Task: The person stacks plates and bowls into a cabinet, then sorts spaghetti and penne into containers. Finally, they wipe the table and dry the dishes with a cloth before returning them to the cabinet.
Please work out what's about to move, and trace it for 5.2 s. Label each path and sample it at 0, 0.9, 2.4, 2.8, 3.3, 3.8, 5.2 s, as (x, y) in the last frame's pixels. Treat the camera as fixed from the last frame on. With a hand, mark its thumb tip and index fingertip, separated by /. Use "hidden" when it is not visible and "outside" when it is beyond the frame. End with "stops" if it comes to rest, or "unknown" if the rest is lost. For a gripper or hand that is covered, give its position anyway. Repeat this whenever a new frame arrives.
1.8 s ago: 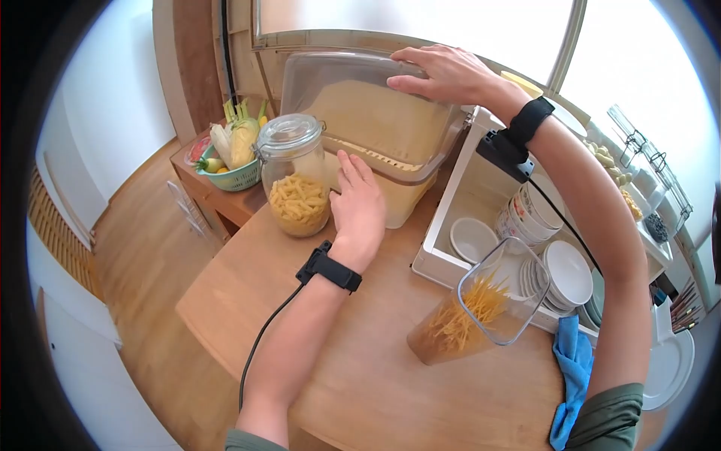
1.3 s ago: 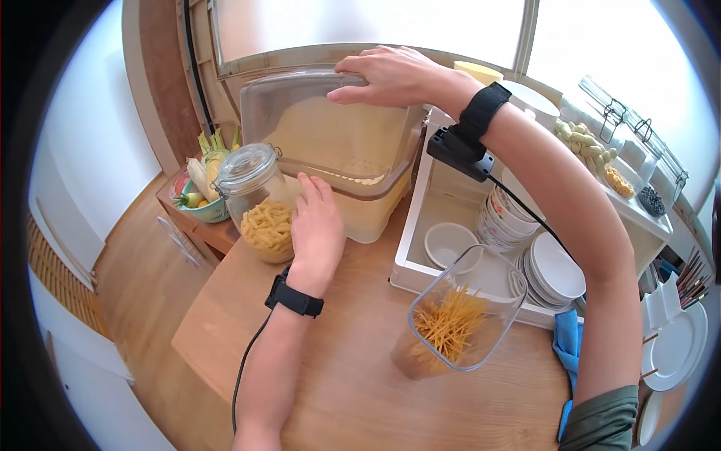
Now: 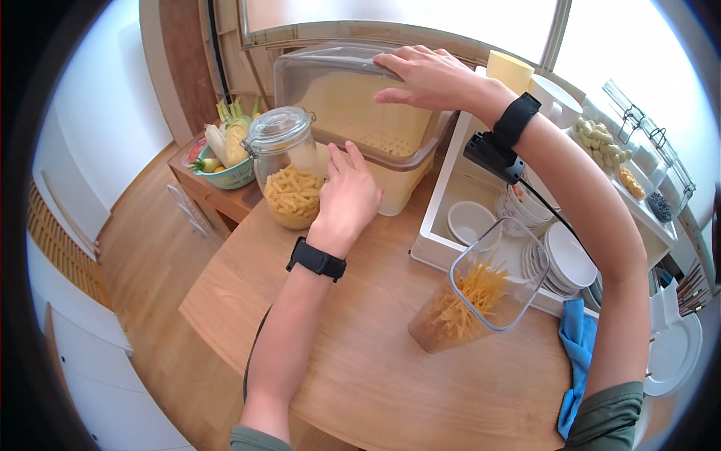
translucent dish box lid: (360, 104) (369, 89) stops
clear spaghetti container: (470, 295) (470, 295) (470, 295) (470, 295) (404, 301) (336, 291) (363, 204)
left hand: (376, 187)/(344, 144) (550, 307)/(498, 215) (399, 182)/(364, 143) (479, 352)/(416, 261) (399, 335)/(369, 268) (335, 337)/(286, 272) (394, 240)/(313, 199)
right hand: (378, 98)/(383, 58) (606, 324)/(610, 291) (567, 368)/(576, 342) (569, 368)/(577, 342) stops

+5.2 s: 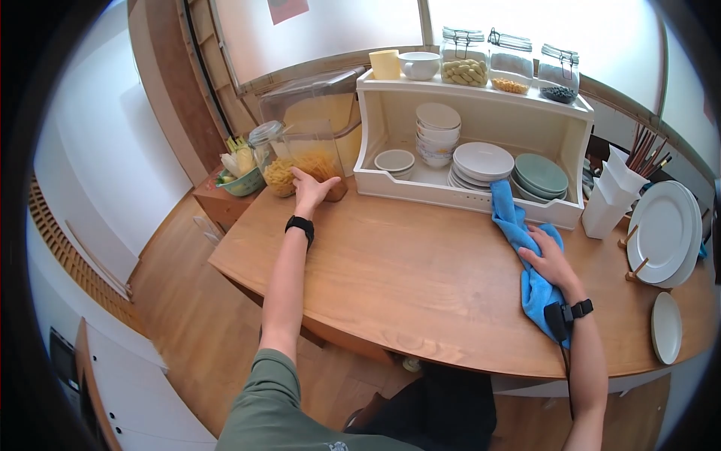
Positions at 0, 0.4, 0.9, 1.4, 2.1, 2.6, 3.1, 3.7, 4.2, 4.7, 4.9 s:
blue cloth: (535, 259) (535, 259) (535, 259) (542, 268) (544, 263) (545, 264) (545, 264) (547, 267) (513, 263) (502, 259) (494, 270)
white deep plate: (483, 160) (483, 160) (483, 160) (483, 160) (483, 160) (481, 161) (481, 161) (497, 171) (463, 246) (462, 240) (461, 233)
left hand: (338, 179)/(289, 167) (339, 178)/(290, 167) (339, 183)/(297, 164) (465, 177)/(447, 163) (460, 162)/(453, 173) (458, 161)/(454, 176) (456, 162)/(458, 173) (463, 161)/(466, 165) (439, 227)/(443, 232) (444, 224)/(440, 227) (447, 220)/(444, 221)
right hand: (521, 252)/(525, 234) (521, 252)/(525, 235) (521, 251)/(524, 235) (535, 252)/(537, 243) (538, 249)/(543, 242) (538, 249)/(544, 244) (538, 249)/(545, 244) (539, 245)/(544, 237) (499, 254)/(502, 245) (479, 232)/(469, 214) (466, 241)/(459, 214)

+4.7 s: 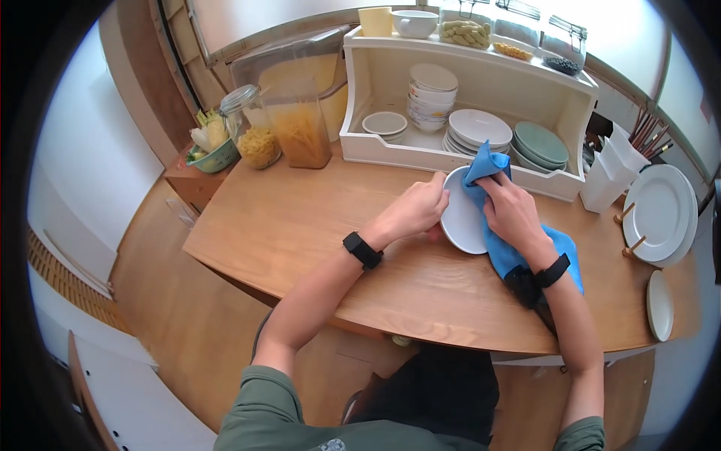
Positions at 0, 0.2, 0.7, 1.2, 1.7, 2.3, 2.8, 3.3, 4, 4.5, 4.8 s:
blue cloth: (509, 231) (503, 244) (505, 259) (520, 238) (520, 247) (510, 257) (508, 258) (531, 246) (512, 257) (519, 247) (509, 258)
white deep plate: (470, 211) (470, 203) (461, 205) (464, 205) (471, 208) (477, 217) (481, 207) (475, 204) (480, 211) (479, 207) (484, 206)
left hand: (450, 193)/(444, 196) (454, 189)/(449, 190) (439, 173)/(435, 184) (441, 177)/(438, 185) (450, 186)/(446, 190) (461, 188)/(457, 195) (462, 189)/(457, 192) (454, 186)/(456, 166) (459, 195)/(464, 177) (462, 193)/(463, 172) (460, 190)/(463, 167)
right hand: (487, 202)/(477, 183) (475, 212)/(467, 183) (477, 234)/(456, 225) (504, 200)/(496, 185) (495, 210)/(489, 199) (469, 216)/(470, 203) (463, 218)/(466, 197) (492, 203)/(499, 187) (464, 226)/(463, 202) (490, 193)/(499, 175) (466, 222)/(468, 202)

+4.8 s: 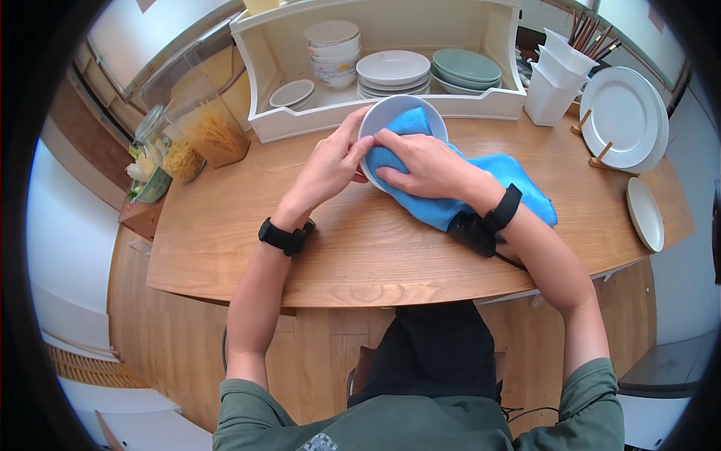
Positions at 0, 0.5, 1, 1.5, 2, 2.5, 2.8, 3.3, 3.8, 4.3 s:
blue cloth: (451, 194) (480, 159) (455, 191) (473, 154) (464, 170) (454, 174) (462, 190) (477, 153) (478, 172) (495, 168)
white deep plate: (402, 144) (391, 138) (391, 128) (392, 140) (402, 155) (402, 149) (390, 132) (388, 137) (390, 144) (396, 163)
left hand: (370, 135)/(371, 110) (361, 130)/(360, 110) (359, 125)/(357, 97) (361, 128)/(360, 113) (378, 142)/(378, 123) (376, 138)/(377, 116) (359, 127)/(357, 105) (357, 125)/(356, 108) (362, 134)/(362, 125) (360, 147)/(361, 140)
right hand: (388, 168)/(385, 145) (446, 107)/(455, 95) (395, 162)/(396, 142) (440, 99)/(450, 87) (412, 130)/(409, 101) (395, 141)/(398, 113) (398, 168)/(391, 146) (435, 105)/(444, 93) (425, 141)/(426, 121) (451, 130)/(458, 118)

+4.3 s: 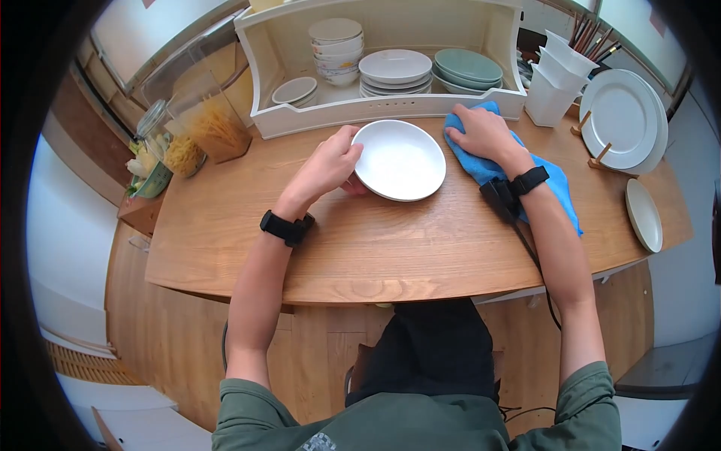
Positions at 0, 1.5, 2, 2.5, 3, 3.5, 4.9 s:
blue cloth: (496, 167) (526, 168) (509, 163) (495, 134) (422, 138) (450, 124) (420, 141)
white deep plate: (398, 160) (415, 176) stops
white deep plate: (395, 67) (396, 65) (392, 71) (394, 113) (388, 109) (394, 106) (395, 102)
left hand: (363, 143)/(364, 137) (362, 66)/(361, 81) (351, 60)/(359, 72) (365, 110)/(365, 99) (357, 99)/(359, 87) (369, 99)/(370, 85) (361, 100)/(355, 85)
right hand: (453, 129)/(460, 117) (449, 130)/(458, 122) (448, 131)/(457, 120) (466, 72)/(478, 54) (381, 127)/(367, 107) (411, 76)/(409, 59) (388, 106)/(372, 97)

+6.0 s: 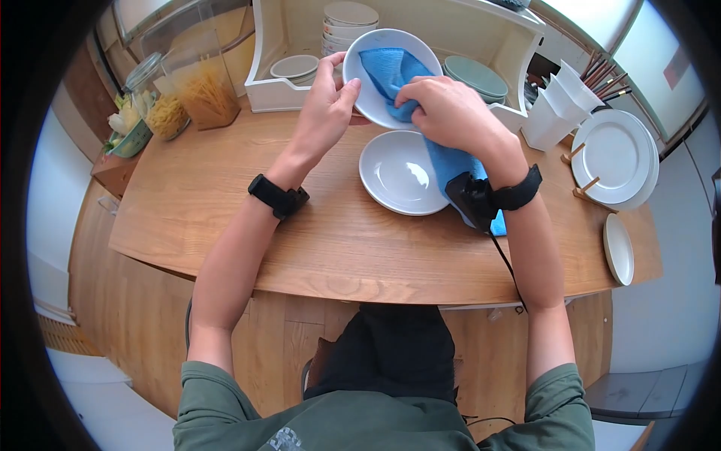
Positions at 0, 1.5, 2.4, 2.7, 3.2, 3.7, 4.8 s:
blue cloth: (442, 144) (442, 141) (528, 149) (521, 151) (518, 166) (516, 172) (503, 208)
white deep plate: (392, 79) (410, 126) (411, 154) (409, 158) (404, 166) (414, 174) (414, 180)
left hand: (359, 77)/(352, 58) (385, 99)/(389, 85) (379, 121)/(389, 115) (378, 125)/(386, 121) (373, 127)/(380, 122) (378, 146)/(378, 139) (383, 123)/(361, 150)
right hand: (425, 108)/(407, 100) (418, 90)/(411, 78) (533, 71)/(538, 58) (519, 87)/(523, 73) (512, 114)/(515, 104) (516, 119)/(520, 117) (431, 90)/(441, 81)

